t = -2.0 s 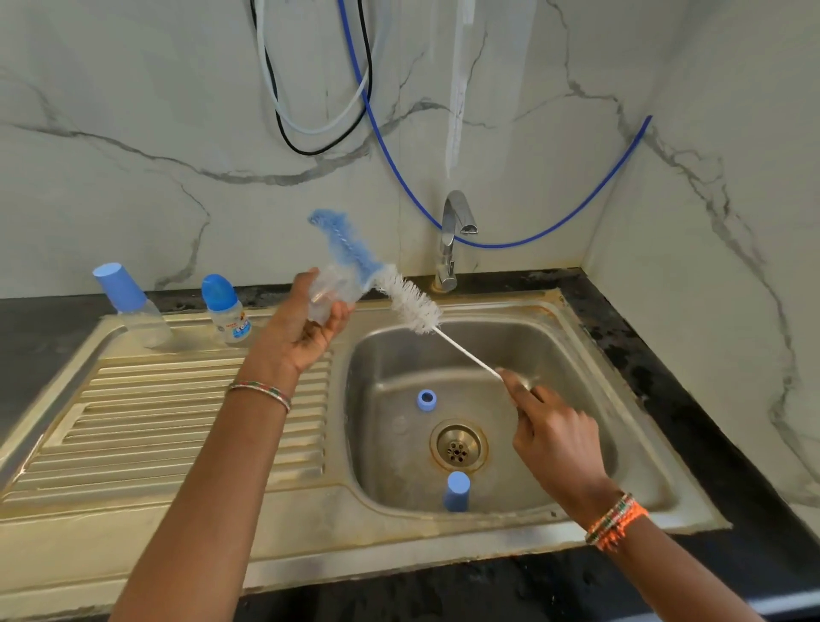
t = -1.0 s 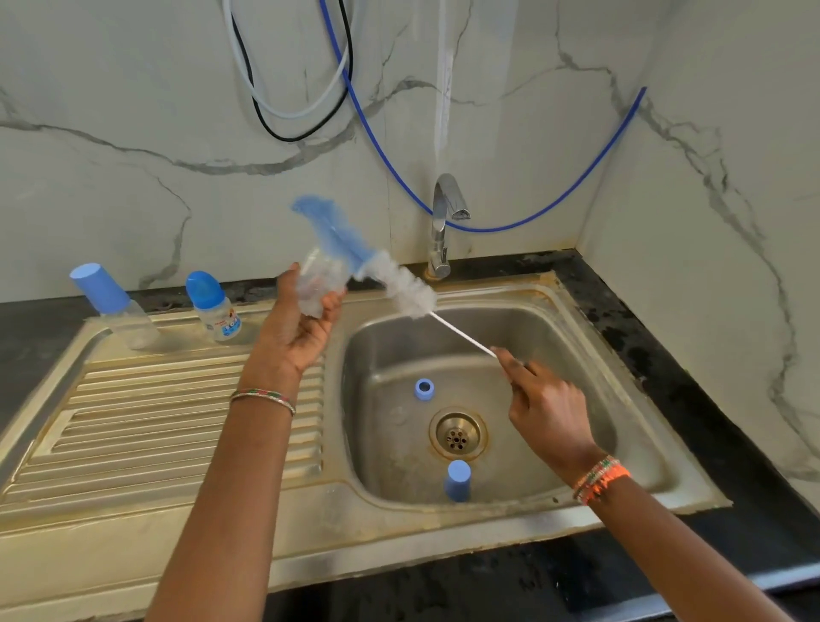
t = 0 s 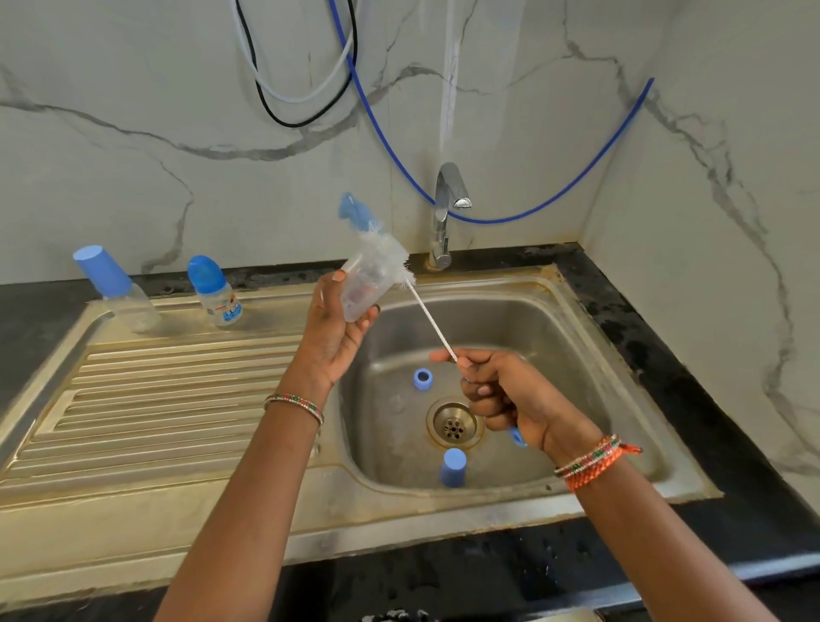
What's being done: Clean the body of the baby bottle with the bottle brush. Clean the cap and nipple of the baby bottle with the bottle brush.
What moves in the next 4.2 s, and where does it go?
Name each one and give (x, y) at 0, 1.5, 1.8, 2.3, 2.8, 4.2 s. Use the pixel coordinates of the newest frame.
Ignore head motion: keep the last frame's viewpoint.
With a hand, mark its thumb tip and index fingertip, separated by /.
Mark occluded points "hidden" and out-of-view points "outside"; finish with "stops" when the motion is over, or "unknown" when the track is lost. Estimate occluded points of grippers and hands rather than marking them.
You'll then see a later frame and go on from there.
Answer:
blue and white bottle brush: (404, 274) (412, 283) (444, 283) (559, 327) (481, 269) (515, 287)
clear baby bottle body: (368, 280) (352, 296) (378, 308) (470, 348) (442, 368) (408, 435)
left hand: (347, 268)/(354, 272) (359, 304)/(344, 283) (368, 306)/(360, 300) (454, 339)/(467, 348) (455, 389)/(453, 370) (384, 408)/(387, 387)
right hand: (466, 374)/(432, 364) (492, 368)/(467, 344) (523, 357)/(507, 344) (619, 419)/(600, 414) (466, 367)/(471, 373) (532, 366)/(514, 361)

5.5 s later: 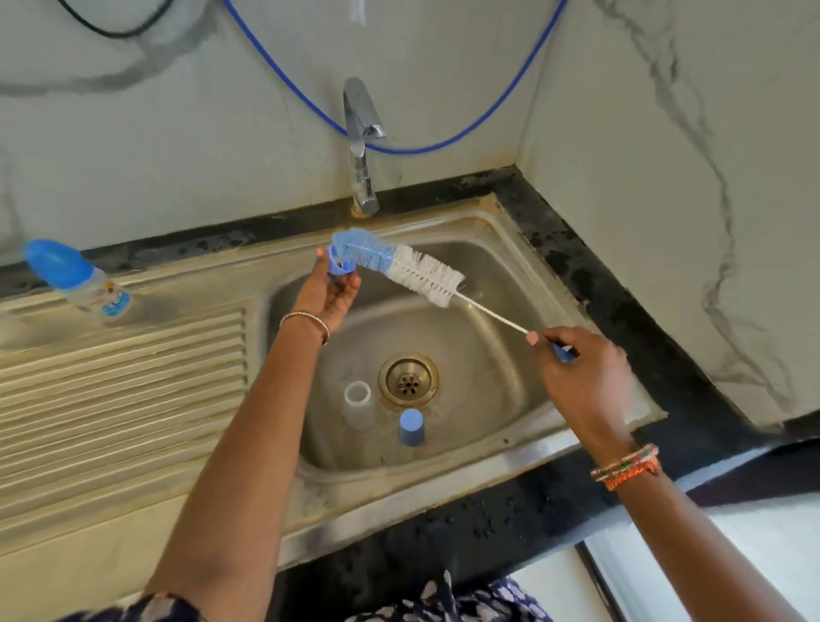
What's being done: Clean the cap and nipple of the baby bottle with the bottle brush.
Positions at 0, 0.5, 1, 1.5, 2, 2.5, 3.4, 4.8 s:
blue and white bottle brush: (439, 283) (395, 262) (353, 264) (338, 235) (328, 266) (328, 234) (324, 278) (300, 295)
blue bottle screw ring: (340, 259) (259, 237) (213, 231) (185, 210) (180, 226) (176, 226) (183, 228) (162, 246)
left hand: (325, 247)/(343, 258) (250, 211)/(271, 224) (208, 205)/(226, 213) (177, 185)/(201, 200) (165, 211)/(202, 215) (165, 210)/(194, 224) (169, 215)/(201, 219) (152, 213)/(197, 204)
right hand: (532, 332)/(529, 333) (566, 318)/(544, 294) (523, 312)/(500, 305) (484, 257)/(505, 273) (497, 312)/(493, 322) (519, 277)/(506, 255) (478, 314)/(487, 340) (460, 339)/(459, 384)

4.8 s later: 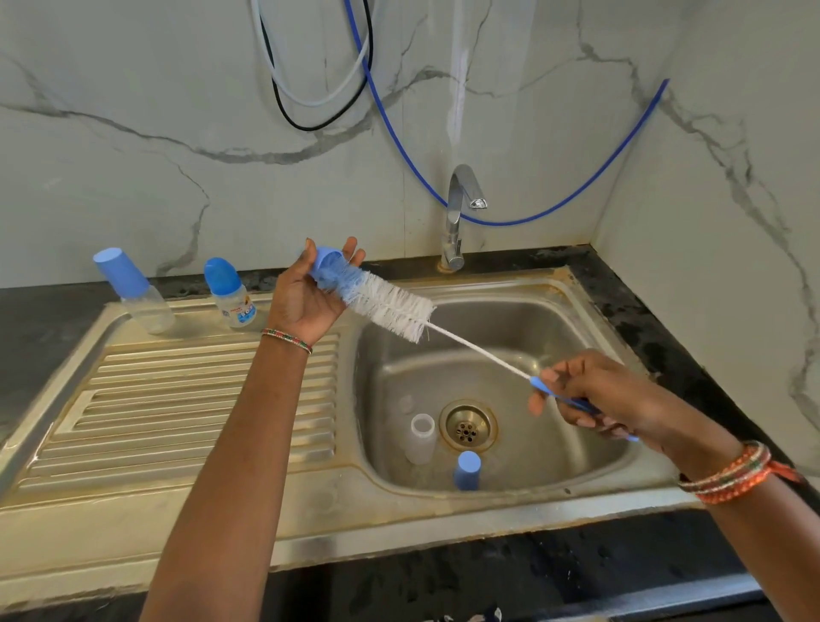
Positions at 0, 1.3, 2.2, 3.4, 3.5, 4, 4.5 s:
blue and white bottle brush: (410, 315) (428, 308) (414, 309) (404, 310) (399, 307) (412, 319) (409, 336)
blue bottle screw ring: (327, 264) (340, 253) (326, 275) (315, 276) (312, 279) (321, 281) (325, 291)
left hand: (325, 241)/(342, 241) (334, 257)/(338, 254) (314, 256)/(338, 260) (303, 258)/(331, 262) (295, 261)/(327, 264) (311, 264)/(335, 264) (325, 269)/(333, 273)
right hand: (538, 372)/(534, 409) (545, 366)/(538, 384) (530, 344)/(538, 366) (518, 363)/(517, 400) (509, 358)/(505, 389) (517, 366)/(529, 402) (518, 375)/(512, 402)

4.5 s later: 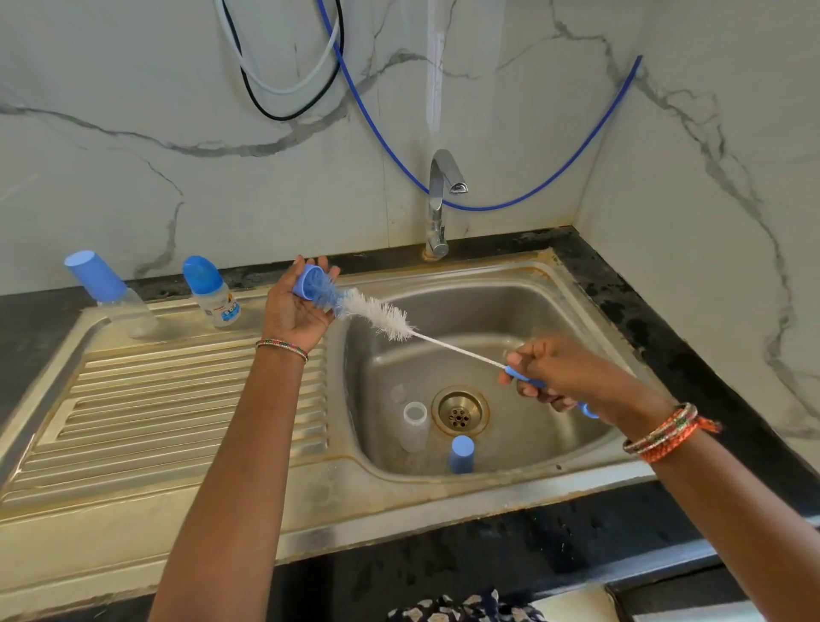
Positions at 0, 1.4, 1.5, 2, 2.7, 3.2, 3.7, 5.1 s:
blue and white bottle brush: (396, 324) (475, 287) (471, 272) (413, 283) (415, 308) (450, 292) (467, 295) (425, 309)
blue bottle screw ring: (309, 283) (361, 312) (388, 324) (418, 356) (418, 368) stops
clear bottle nipple: (397, 391) (397, 391) (397, 391) hidden hidden (411, 306) (343, 266) (317, 240)
left hand: (308, 262)/(316, 265) (367, 313)/(367, 305) (393, 335)/(393, 320) (432, 369)/(418, 353) (416, 396)/(407, 368) (398, 313)/(405, 311) (317, 249)/(341, 270) (309, 222)/(320, 229)
right hand: (506, 357)/(501, 384) (564, 346)/(558, 370) (552, 336)/(542, 357) (491, 313)/(496, 317) (491, 335)/(492, 336) (537, 333)/(530, 319) (581, 350)/(569, 330) (521, 365)/(517, 361)

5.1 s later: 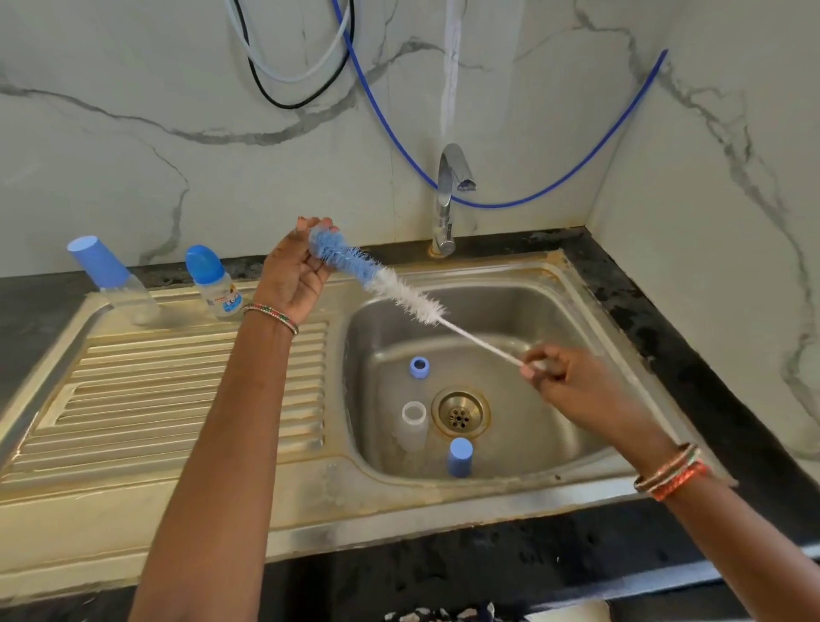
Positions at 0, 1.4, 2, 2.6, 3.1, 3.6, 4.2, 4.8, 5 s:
blue and white bottle brush: (425, 309) (409, 310) (401, 311) (418, 311) (396, 307) (413, 298) (468, 295) (431, 250) (419, 262)
clear bottle nipple: (314, 236) (310, 259) (311, 255) (322, 257) (302, 262) (305, 265) (319, 272) hidden hidden
left hand: (309, 216)/(321, 223) (297, 243)/(320, 236) (312, 236)/(322, 238) (317, 244)/(337, 244) (295, 251)/(312, 246) (316, 251)/(316, 247) (319, 260)/(322, 259) (399, 381)/(395, 374) (384, 384)/(383, 380)
right hand: (522, 372)/(519, 368) (509, 376)/(506, 388) (504, 377)/(511, 376) (517, 374)/(523, 381) (506, 336)/(520, 365) (522, 345)/(525, 374) (557, 373)/(571, 399) (496, 313)/(491, 341) (493, 313)/(494, 340)

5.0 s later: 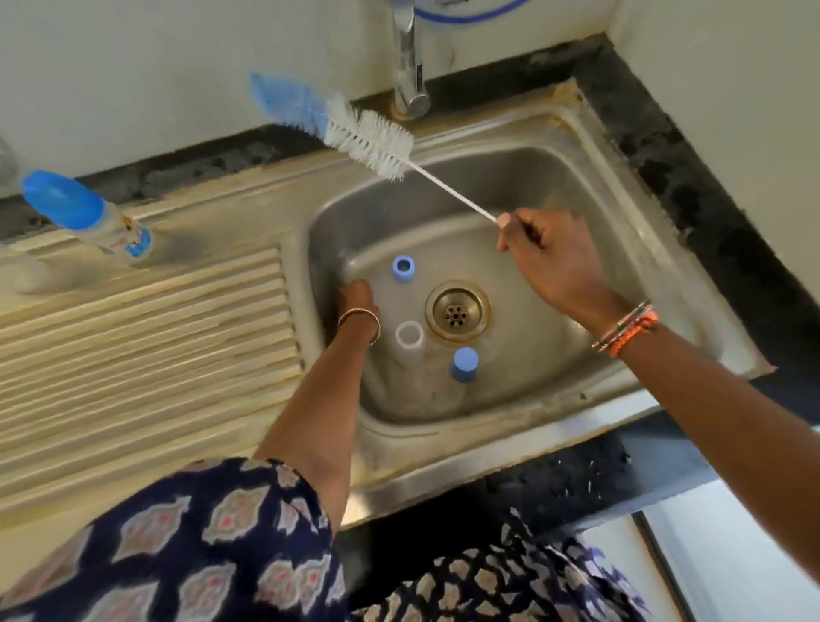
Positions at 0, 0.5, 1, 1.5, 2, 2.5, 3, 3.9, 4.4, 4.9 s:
blue and white bottle brush: (388, 149) (423, 175) (482, 220) (526, 196) (490, 172) (489, 188) (471, 189) (474, 157) (463, 212) (448, 222)
light blue bottle cap: (464, 364) (464, 364) (470, 369) (387, 244) (262, 168) (242, 157) (267, 167) (280, 143) (281, 159) (268, 156)
left hand: (369, 299)/(365, 292) (394, 278)/(385, 261) (459, 360)/(479, 343) (369, 234)/(397, 241) (200, 137)/(243, 154) (206, 155)/(246, 170) (214, 130)/(249, 159) (243, 98)/(283, 107) (280, 126)/(285, 122) (258, 119)/(255, 140)
right hand: (503, 214)/(504, 249) (531, 226)/(536, 257) (594, 269)/(609, 303) (684, 245)/(669, 241) (697, 198)/(678, 181) (703, 193)/(682, 176) (695, 195)/(677, 174) (689, 200)/(694, 191) (660, 237)/(663, 274) (632, 265)/(624, 310)

